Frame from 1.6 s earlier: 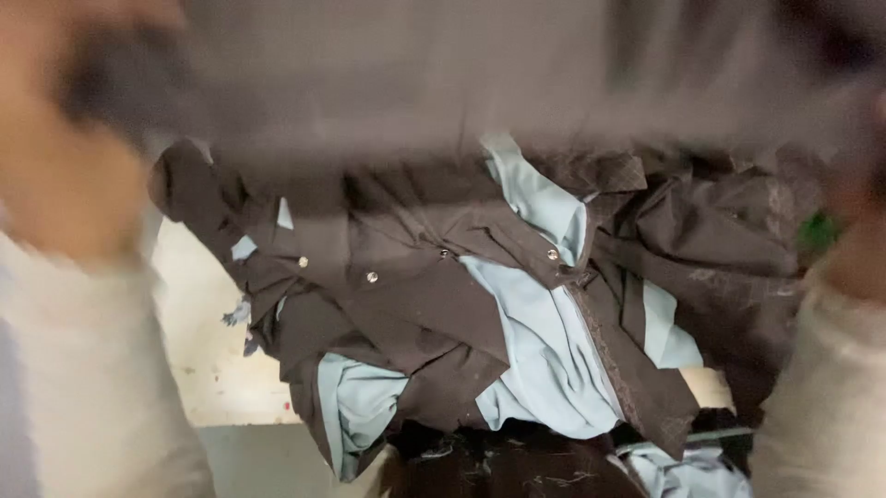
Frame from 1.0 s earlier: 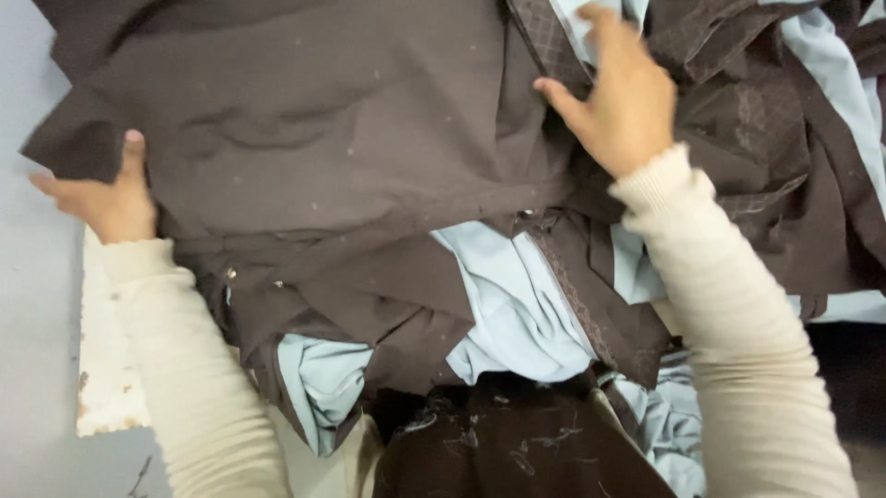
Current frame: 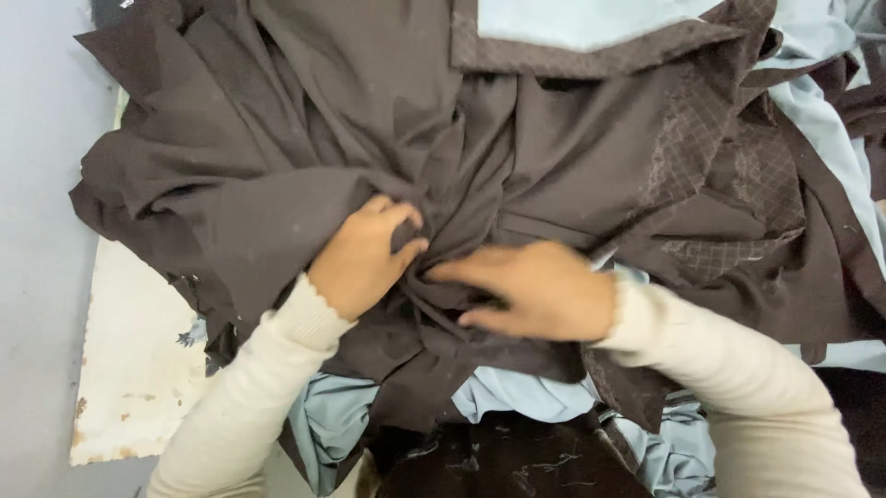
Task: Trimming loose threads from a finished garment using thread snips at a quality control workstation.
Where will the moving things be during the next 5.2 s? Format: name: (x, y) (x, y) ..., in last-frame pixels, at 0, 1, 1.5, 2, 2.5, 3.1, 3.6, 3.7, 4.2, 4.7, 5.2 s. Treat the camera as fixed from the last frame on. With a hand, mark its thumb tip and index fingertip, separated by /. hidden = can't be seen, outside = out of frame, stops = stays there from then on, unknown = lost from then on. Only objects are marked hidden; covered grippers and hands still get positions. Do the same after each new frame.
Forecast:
brown garment with light blue lining: (429, 159) (377, 153) (375, 125) (385, 117) (365, 118) (361, 127) (329, 111) (366, 138) (344, 164) (370, 163) (394, 168)
green-handled thread snips: hidden hidden (587, 182) (555, 203) (556, 210) (557, 187) (483, 224) (555, 204) (472, 181) (671, 152) (649, 207)
left hand: (425, 242)/(418, 226) (418, 225)/(406, 224) (466, 185)/(455, 164) (428, 191)/(422, 182) (398, 172)/(426, 189) (372, 172)/(397, 181) (352, 185)/(300, 152) (357, 188)/(322, 138) (375, 273)/(362, 237) (254, 194)/(298, 196) (458, 267)/(449, 215)
right hand: (472, 302)/(446, 257) (494, 222)/(493, 144) (558, 188)/(513, 200) (503, 205)/(503, 150) (487, 232)/(507, 146) (499, 186)/(482, 184) (440, 224)/(439, 223) (486, 186)/(488, 175) (440, 190)/(441, 176) (603, 105)/(621, 100) (577, 177)/(588, 146)

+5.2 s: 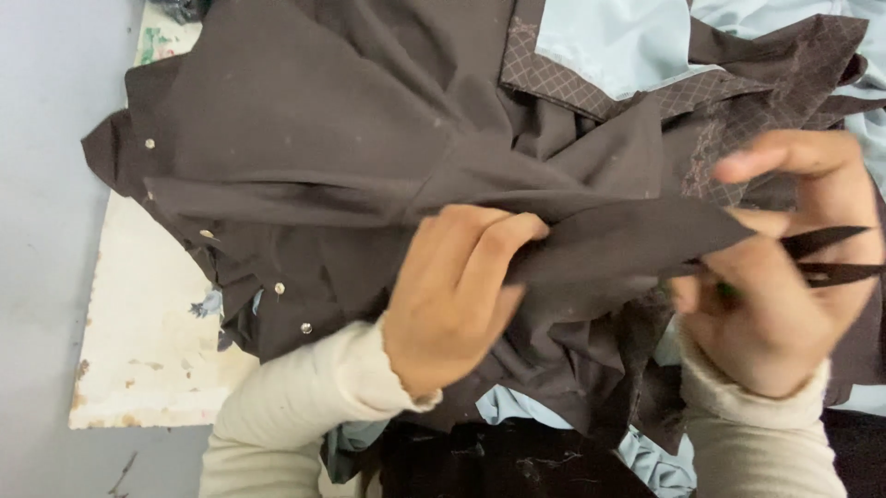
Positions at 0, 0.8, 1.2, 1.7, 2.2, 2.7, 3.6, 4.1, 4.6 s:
brown garment with light blue lining: (478, 173) (504, 156) (485, 173) (456, 157) (444, 113) (445, 104) (402, 109) (419, 134) (432, 142)
green-handled thread snips: (796, 263) (792, 264) (825, 314) (714, 215) (600, 185) (596, 138) (593, 215) (663, 220) (653, 310)
left hand: (530, 288)/(537, 234) (494, 257)/(540, 258) (522, 247)/(566, 221) (468, 269)/(524, 225) (490, 236)/(492, 215) (449, 204)/(483, 192) (459, 216)/(496, 209) (489, 259)/(518, 256) (506, 257)/(521, 260)
right hand: (701, 212)/(724, 180) (788, 169)/(771, 185) (783, 214)/(710, 219) (687, 107)/(627, 129) (533, 134)/(506, 145) (512, 153)/(516, 112) (564, 244)/(566, 182) (558, 240)/(556, 235) (540, 279)/(545, 261)

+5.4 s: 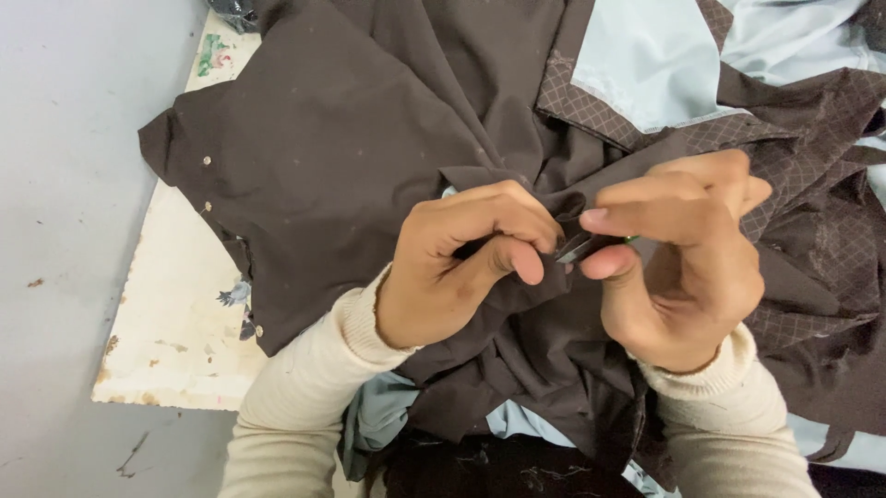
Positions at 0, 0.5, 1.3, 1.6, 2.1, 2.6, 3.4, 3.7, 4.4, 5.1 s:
brown garment with light blue lining: (478, 159) (482, 159) (480, 159) (484, 161) (485, 138) (491, 154) (492, 153) (486, 154) (489, 157) (493, 157)
green-handled thread snips: (598, 243) (666, 272) (610, 248) (647, 239) (696, 270) (654, 220) (626, 227) (615, 232) (622, 237) (700, 245)
left hand: (537, 253)/(543, 262) (555, 266)/(558, 264) (551, 270)/(555, 259) (539, 261)/(551, 243) (544, 235)/(536, 186) (541, 260)/(563, 255) (530, 248)/(561, 236) (536, 247)/(561, 243) (545, 251)/(566, 250) (551, 265)/(566, 264)
right hand: (594, 250)/(596, 224) (595, 292)/(599, 240) (607, 246)/(612, 234) (635, 248)/(634, 218) (611, 236)/(603, 237) (580, 215)/(577, 201) (614, 243)/(623, 203) (607, 237)/(617, 220) (604, 234)/(610, 222) (657, 251)/(695, 191)

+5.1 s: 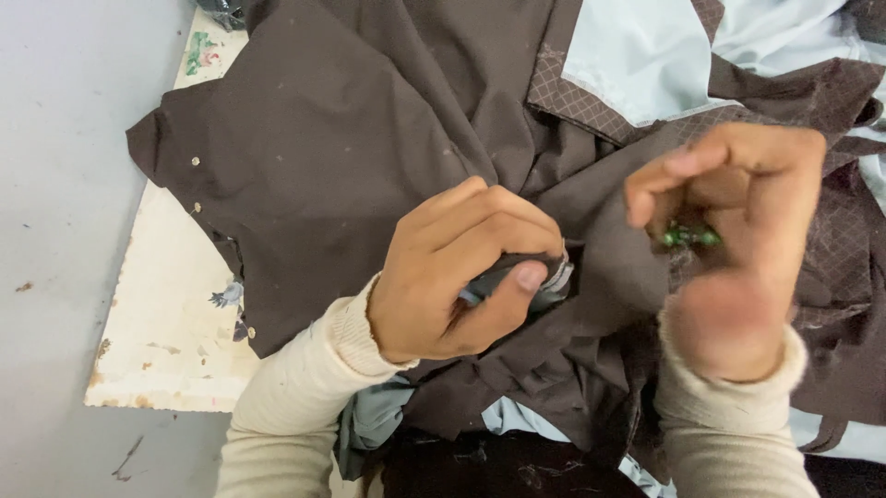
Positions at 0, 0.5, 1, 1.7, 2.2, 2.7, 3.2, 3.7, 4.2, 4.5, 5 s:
brown garment with light blue lining: (478, 152) (470, 153) (470, 148) (458, 149) (465, 148) (477, 150) (461, 154) (463, 148) (464, 149) (473, 156) (475, 150)
green-handled thread snips: (688, 238) (610, 240) (652, 307) (635, 227) (765, 278) (671, 311) (619, 302) (634, 217) (605, 224) (647, 307) (698, 308)
left hand: (537, 261)/(554, 260) (532, 257)/(555, 257) (526, 230)/(537, 233) (524, 219)/(530, 232) (534, 223)/(540, 231) (552, 238)/(554, 233) (541, 215)/(541, 217) (531, 211)/(540, 217) (537, 220)/(546, 216) (543, 221)/(544, 231) (551, 219)/(549, 225)
right hand: (645, 245)/(683, 183) (598, 256)/(591, 232) (551, 303)/(581, 270) (594, 261)/(597, 225) (662, 328)/(716, 262) (577, 262)/(590, 264) (572, 253)/(567, 255) (606, 225)/(611, 194) (616, 210)/(618, 198) (587, 251)/(590, 240) (601, 277)/(637, 270)

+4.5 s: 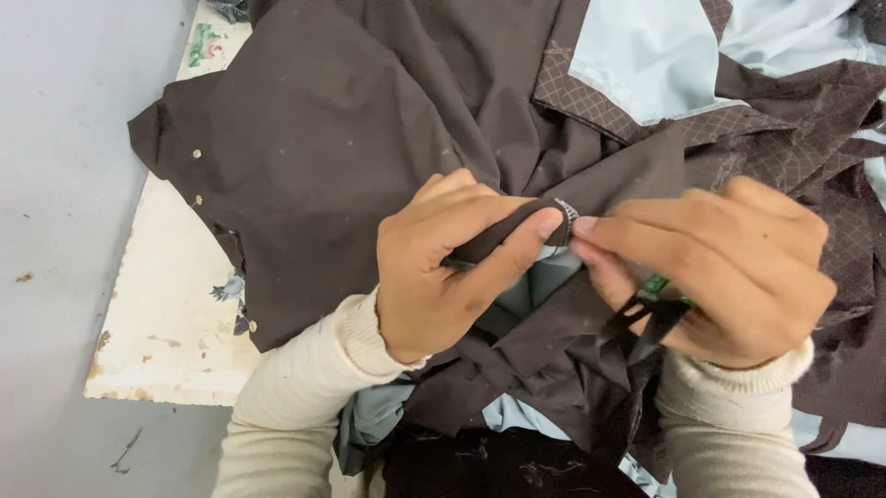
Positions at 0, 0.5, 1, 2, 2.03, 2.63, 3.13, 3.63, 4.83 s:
brown garment with light blue lining: (478, 152) (479, 146) (480, 148) (465, 150) (466, 149) (466, 164) (474, 177) (480, 127) (470, 143)
green-handled thread snips: (651, 307) (702, 309) (649, 305) (604, 230) (641, 226) (646, 332) (803, 101) (701, 239) (643, 239)
left hand: (548, 219)/(548, 230) (556, 217)/(553, 223) (553, 213)/(552, 217) (539, 213)/(546, 217) (539, 214)/(546, 218) (490, 269)/(465, 303) (65, 66)/(64, 51) (558, 248)/(578, 180) (545, 264)/(547, 279)
right hand: (591, 250)/(594, 238) (605, 277)/(641, 270) (601, 239)/(598, 250) (634, 219)/(618, 198) (642, 228)/(634, 187) (643, 241)/(623, 274) (716, 142)/(758, 84) (627, 230)/(628, 228) (636, 237)/(640, 239)

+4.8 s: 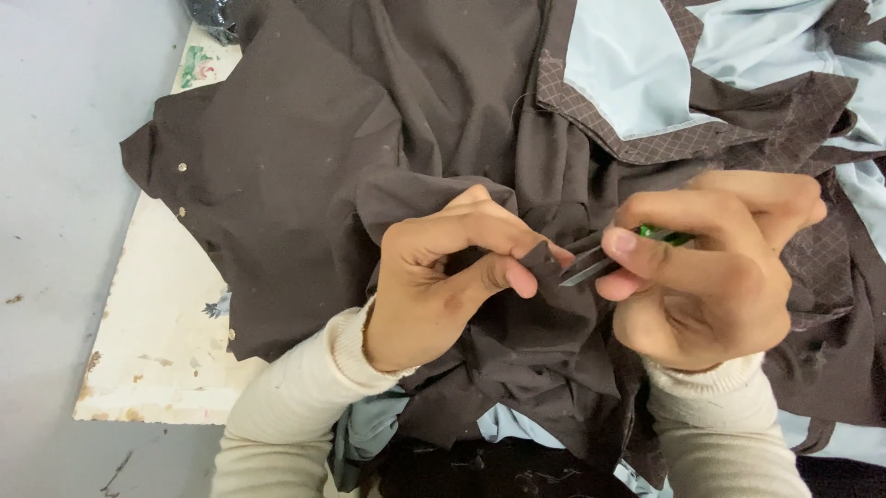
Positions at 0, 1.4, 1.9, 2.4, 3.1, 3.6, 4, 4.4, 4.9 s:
brown garment with light blue lining: (457, 159) (458, 191) (471, 206) (512, 159) (464, 164) (435, 218) (423, 224) stops
green-handled thread snips: (623, 246) hidden hidden hidden (591, 219) (584, 254) (499, 252) (500, 255) (503, 261)
left hand: (531, 271)/(533, 285) (230, 208)/(241, 210) (278, 316)/(305, 305) (315, 146)/(312, 154) (447, 230)/(466, 246) (483, 289)/(470, 252) (479, 288)/(465, 249) (487, 290)/(470, 257) (485, 286)/(467, 264)

